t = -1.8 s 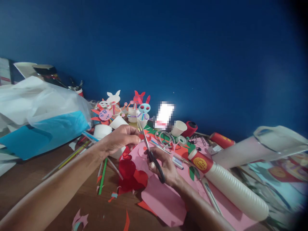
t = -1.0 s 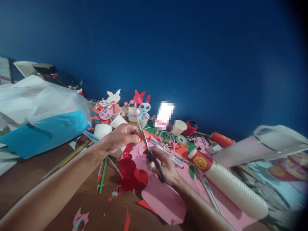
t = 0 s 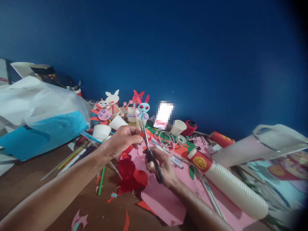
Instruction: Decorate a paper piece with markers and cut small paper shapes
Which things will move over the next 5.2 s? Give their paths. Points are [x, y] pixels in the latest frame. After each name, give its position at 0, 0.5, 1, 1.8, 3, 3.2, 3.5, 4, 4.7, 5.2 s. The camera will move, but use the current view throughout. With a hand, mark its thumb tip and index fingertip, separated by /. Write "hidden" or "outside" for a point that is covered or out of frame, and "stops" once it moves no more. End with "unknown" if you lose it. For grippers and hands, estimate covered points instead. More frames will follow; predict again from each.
left hand: [143, 139]/[143, 139] [141, 140]/[142, 141] [141, 140]/[140, 141] [139, 139]/[139, 140] [138, 137]/[138, 137] stops

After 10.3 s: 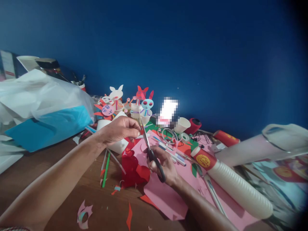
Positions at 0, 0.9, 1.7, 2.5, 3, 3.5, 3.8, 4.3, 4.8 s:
black-handled scissors: [150, 153] [150, 152] [151, 151] [175, 142] [183, 162] [178, 163] stops
tiny red paper cutout: [140, 131] [138, 130] [136, 130] [146, 137] [162, 173] [163, 166] stops
left hand: [140, 134]/[140, 135] [138, 133]/[140, 135] [136, 133]/[138, 133] [145, 138]/[145, 140] [158, 177]/[161, 181] [150, 145]/[150, 149] [143, 136]/[142, 134] [142, 136]/[141, 135] [140, 134]/[142, 137]
right hand: [149, 164]/[145, 154] [146, 163]/[145, 153] [147, 162]/[146, 153] [172, 148]/[171, 138] [181, 169]/[180, 160] stops

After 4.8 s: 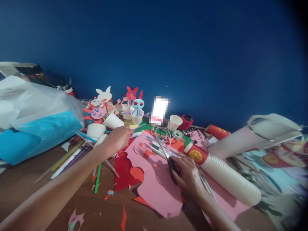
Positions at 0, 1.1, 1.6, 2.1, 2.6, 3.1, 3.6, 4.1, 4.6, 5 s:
black-handled scissors: [170, 161] [171, 140] [171, 143] [169, 143] [168, 145] [163, 148] [153, 154] stops
small red paper scrap: [132, 134] [149, 143] [156, 156] [155, 155] [154, 155] [147, 135] stops
left hand: [131, 136]/[134, 139] [148, 141]/[144, 141] [158, 158]/[155, 159] [157, 159]/[156, 162] [155, 160]/[155, 164] [146, 138]/[146, 144] [146, 140]/[146, 142] [145, 138]/[147, 141] [146, 139]/[147, 144] [147, 140]/[147, 147]
right hand: [174, 168]/[170, 158] [159, 152]/[163, 142] [160, 154]/[164, 145] [161, 159]/[163, 146] [160, 156]/[162, 146] [160, 157]/[157, 148] [152, 170]/[149, 161] [152, 168]/[148, 160] [152, 171]/[147, 159] [152, 170]/[146, 159]

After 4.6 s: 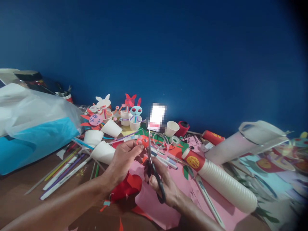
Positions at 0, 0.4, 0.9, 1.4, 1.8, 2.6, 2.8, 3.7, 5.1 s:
small red paper scrap: [144, 142] [145, 142] [145, 142] [144, 143] [144, 143] [144, 146] [144, 147] [142, 148] [142, 149]
left hand: [144, 145]/[145, 151] [145, 147]/[145, 154] [145, 147]/[146, 153] [145, 147]/[145, 152] [144, 147]/[145, 152] [144, 151]/[144, 155] [144, 151]/[144, 155] [141, 151]/[143, 156] [143, 153]/[144, 153]
right hand: [150, 178]/[145, 166] [150, 178]/[145, 166] [150, 177]/[145, 165] [150, 179]/[146, 167] [149, 179]/[146, 167] [150, 180]/[147, 169] [151, 180]/[147, 170] [148, 182]/[145, 173] [148, 181]/[146, 173]

